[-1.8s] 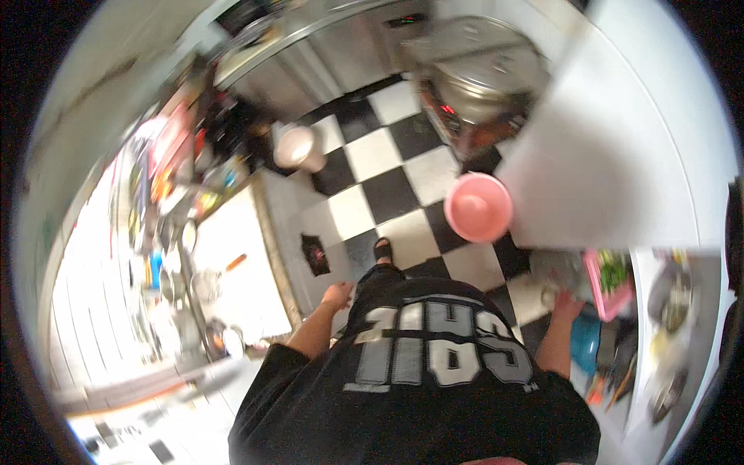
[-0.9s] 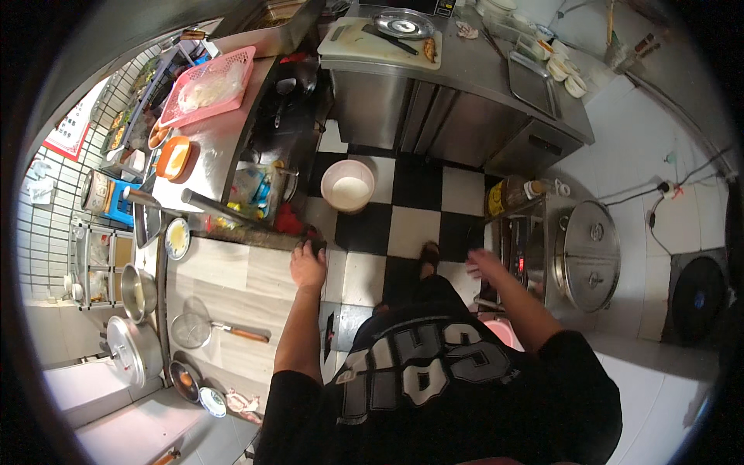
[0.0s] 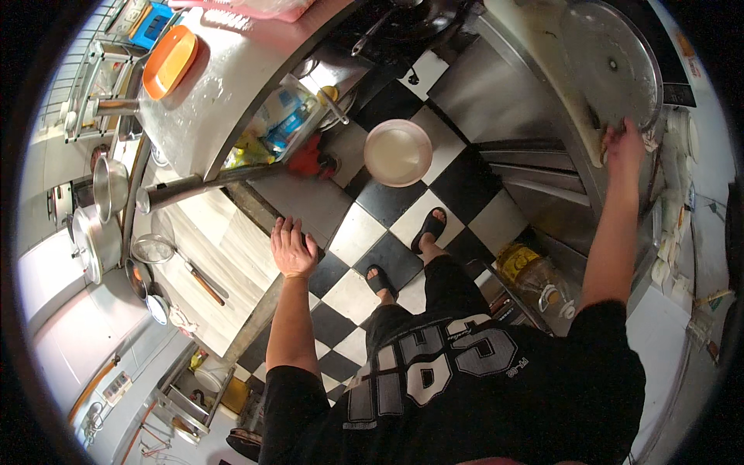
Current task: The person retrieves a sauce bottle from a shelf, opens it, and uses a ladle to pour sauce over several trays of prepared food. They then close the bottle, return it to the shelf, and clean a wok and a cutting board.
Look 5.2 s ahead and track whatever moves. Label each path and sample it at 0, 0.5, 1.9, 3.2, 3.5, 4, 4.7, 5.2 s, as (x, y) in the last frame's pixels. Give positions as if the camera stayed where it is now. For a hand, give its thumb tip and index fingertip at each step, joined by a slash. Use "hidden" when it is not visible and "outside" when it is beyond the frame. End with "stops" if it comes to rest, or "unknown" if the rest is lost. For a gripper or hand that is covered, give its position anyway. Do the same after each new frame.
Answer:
round metal lid: (610, 65) (400, 160) (388, 78) hidden hidden hidden hidden hidden
pale plastic bucket: (398, 152) (398, 152) (388, 88) (386, 79) stops
wire strainer with wooden handle: (171, 258) (171, 258) (171, 258) (171, 258) (164, 259) (458, 195) (656, 181) hidden
left hand: (307, 234)/(298, 221) (304, 243)/(294, 226) (307, 249)/(296, 230) (325, 366)/(320, 362) (349, 388)/(347, 388) (310, 342)/(310, 341) (353, 338)/(350, 333) (350, 379)/(355, 376)
right hand: (622, 119)/(616, 119) (429, 181)/(431, 185) (409, 82)/(409, 83) (251, 288)/(255, 268) (211, 285)/(215, 272) (458, 264)/(463, 251) (608, 167)/(615, 169) (327, 287)/(324, 274)

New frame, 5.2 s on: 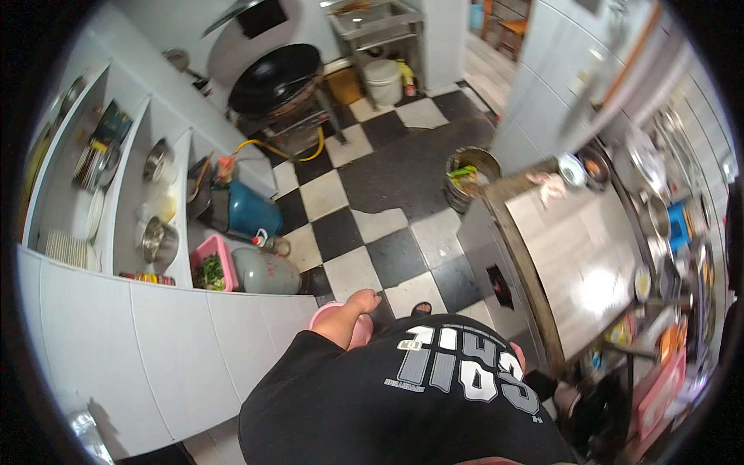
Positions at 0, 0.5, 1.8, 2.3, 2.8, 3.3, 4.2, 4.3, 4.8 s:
white and pink cloth: (546, 186) (550, 185) (603, 299) (600, 310) (520, 229) (571, 354) (526, 330) (512, 281) (484, 217)
left hand: (380, 298)/(373, 299) (347, 280)/(343, 286) (416, 218)/(411, 222) (418, 202)/(412, 204) (411, 181)/(405, 182) (429, 201)/(423, 199) (410, 210)/(405, 212) (401, 198)/(397, 200) (350, 200)/(343, 204)
right hand: (507, 347)/(510, 341) (532, 190)/(537, 187) (595, 291)/(605, 294) (594, 306)/(604, 308) (503, 234)/(510, 227) (560, 357)/(566, 356) (510, 331)/(517, 330) (497, 284)/(503, 282) (474, 227)/(479, 223)

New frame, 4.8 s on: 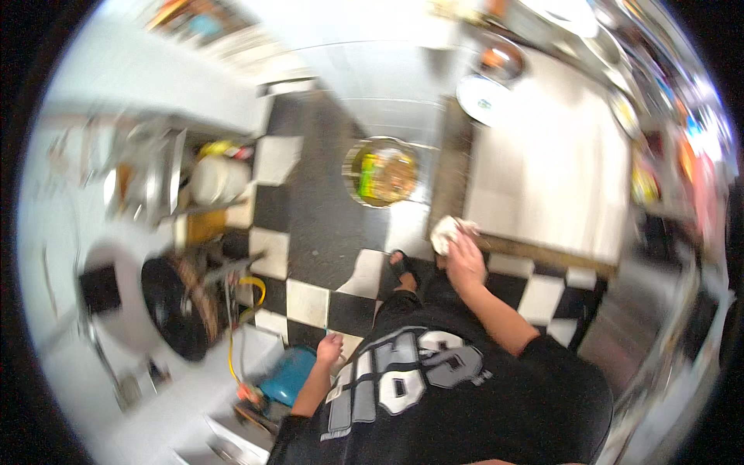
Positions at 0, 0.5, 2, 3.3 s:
white and pink cloth: (450, 234) (509, 178) hidden hidden
long metal ladle: hidden hidden (188, 298) (212, 451)
left hand: (343, 334)/(342, 336) (358, 311)/(358, 311) (359, 331)/(361, 329) (348, 363)/(351, 355)
right hand: (451, 252)/(451, 242) (507, 188)/(509, 171) (197, 276)/(189, 269) (190, 421)/(190, 421)

